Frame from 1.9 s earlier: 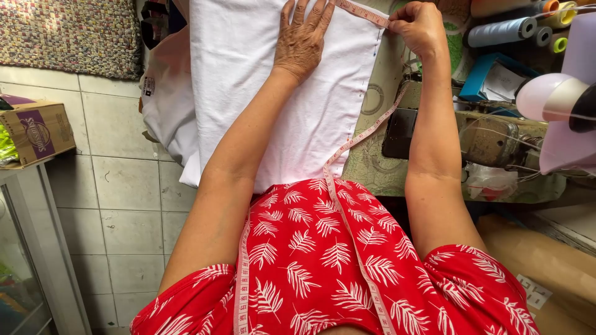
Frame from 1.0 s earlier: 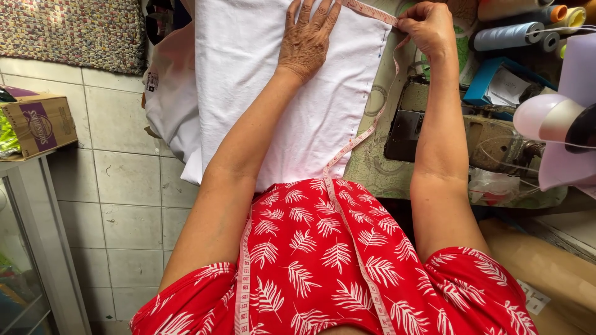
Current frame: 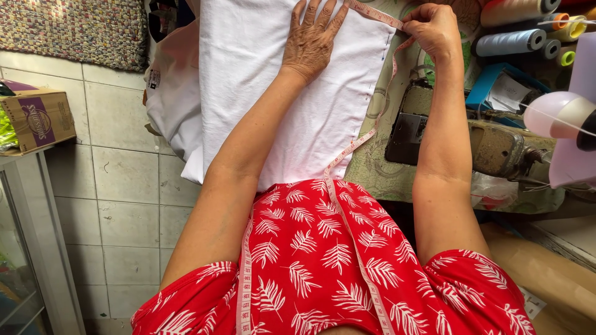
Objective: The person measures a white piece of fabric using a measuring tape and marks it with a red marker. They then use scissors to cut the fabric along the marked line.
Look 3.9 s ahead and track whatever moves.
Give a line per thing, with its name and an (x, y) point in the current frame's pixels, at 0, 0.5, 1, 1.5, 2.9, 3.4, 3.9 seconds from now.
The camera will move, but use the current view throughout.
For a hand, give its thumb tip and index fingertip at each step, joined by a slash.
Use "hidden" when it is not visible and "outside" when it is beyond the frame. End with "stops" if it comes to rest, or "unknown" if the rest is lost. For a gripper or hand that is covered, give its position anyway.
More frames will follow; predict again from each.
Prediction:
left hand: (326, 32)/(348, 2) (326, 32)/(349, 1) (325, 33)/(349, 1) (326, 31)/(346, 5) (361, 48)/(366, 12) (366, 54)/(369, 17) (366, 55)/(366, 14)

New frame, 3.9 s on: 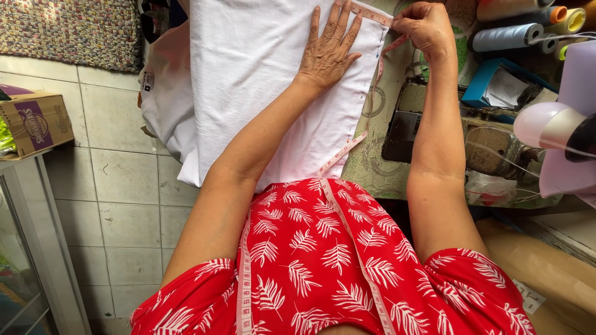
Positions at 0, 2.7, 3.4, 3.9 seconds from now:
left hand: (362, 54)/(361, 12) (357, 46)/(355, 4) (360, 48)/(357, 9) (352, 47)/(350, 15)

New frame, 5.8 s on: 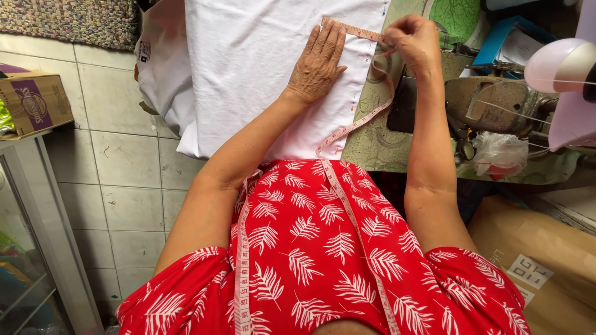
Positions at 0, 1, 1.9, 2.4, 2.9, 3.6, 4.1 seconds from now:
pink measuring tape: (353, 127) (350, 130) (351, 130) (358, 127) (360, 119) stops
red marker: hidden (344, 3) outside hidden hidden hidden hidden
left hand: (352, 65)/(345, 30) (346, 61)/(344, 29) (346, 58)/(346, 30) (346, 59)/(347, 30) (336, 14)/(334, 3) outside (356, 27)/outside
right hand: (386, 32)/(388, 31) (339, 10)/(342, 4) outside (384, 41)/(392, 32) (398, 4)/(397, 3) outside outside

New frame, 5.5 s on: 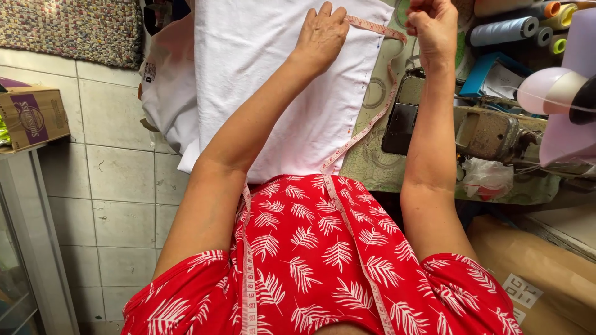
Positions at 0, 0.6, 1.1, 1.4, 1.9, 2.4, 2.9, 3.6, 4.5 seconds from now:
left hand: (328, 28)/(335, 35) (331, 18)/outside unknown
right hand: (412, 17)/(411, 5) (394, 25)/(396, 23) (393, 21)/(392, 19) (394, 22)/(392, 20) (393, 24)/(390, 20) (390, 22)/(389, 20) stops

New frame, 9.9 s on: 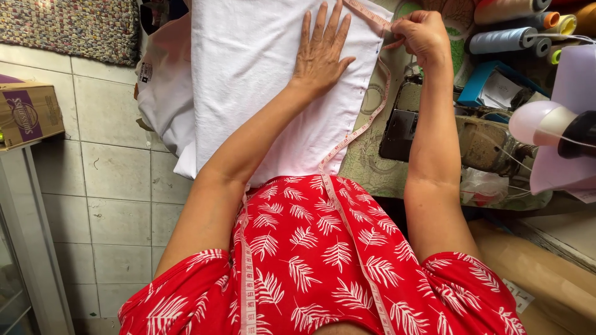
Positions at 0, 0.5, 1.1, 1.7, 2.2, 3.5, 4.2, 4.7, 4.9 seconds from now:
pink measuring tape: (352, 137) (354, 135) (354, 137) (354, 138) (354, 138) (347, 142) (352, 141) (352, 149) (347, 154)
red marker: hidden (400, 50) (399, 54) (400, 53) (400, 53) hidden (387, 32) hidden hidden
left hand: (357, 57)/(349, 14) (345, 83)/(342, 63) (352, 87)/(346, 48) (353, 85)/(344, 48) (353, 85)/(344, 47) (351, 82)/(342, 46) (354, 83)/(344, 49) (352, 80)/(344, 46) (348, 99)/(343, 58)
right hand: (393, 29)/(393, 30) (384, 53)/(384, 55) (382, 55)/(384, 56) (384, 56)/(384, 57) (384, 55)/(383, 56) (337, 33)/(333, 30) (382, 23)/(390, 25) (382, 58)/(389, 58) (387, 63)/(395, 61)

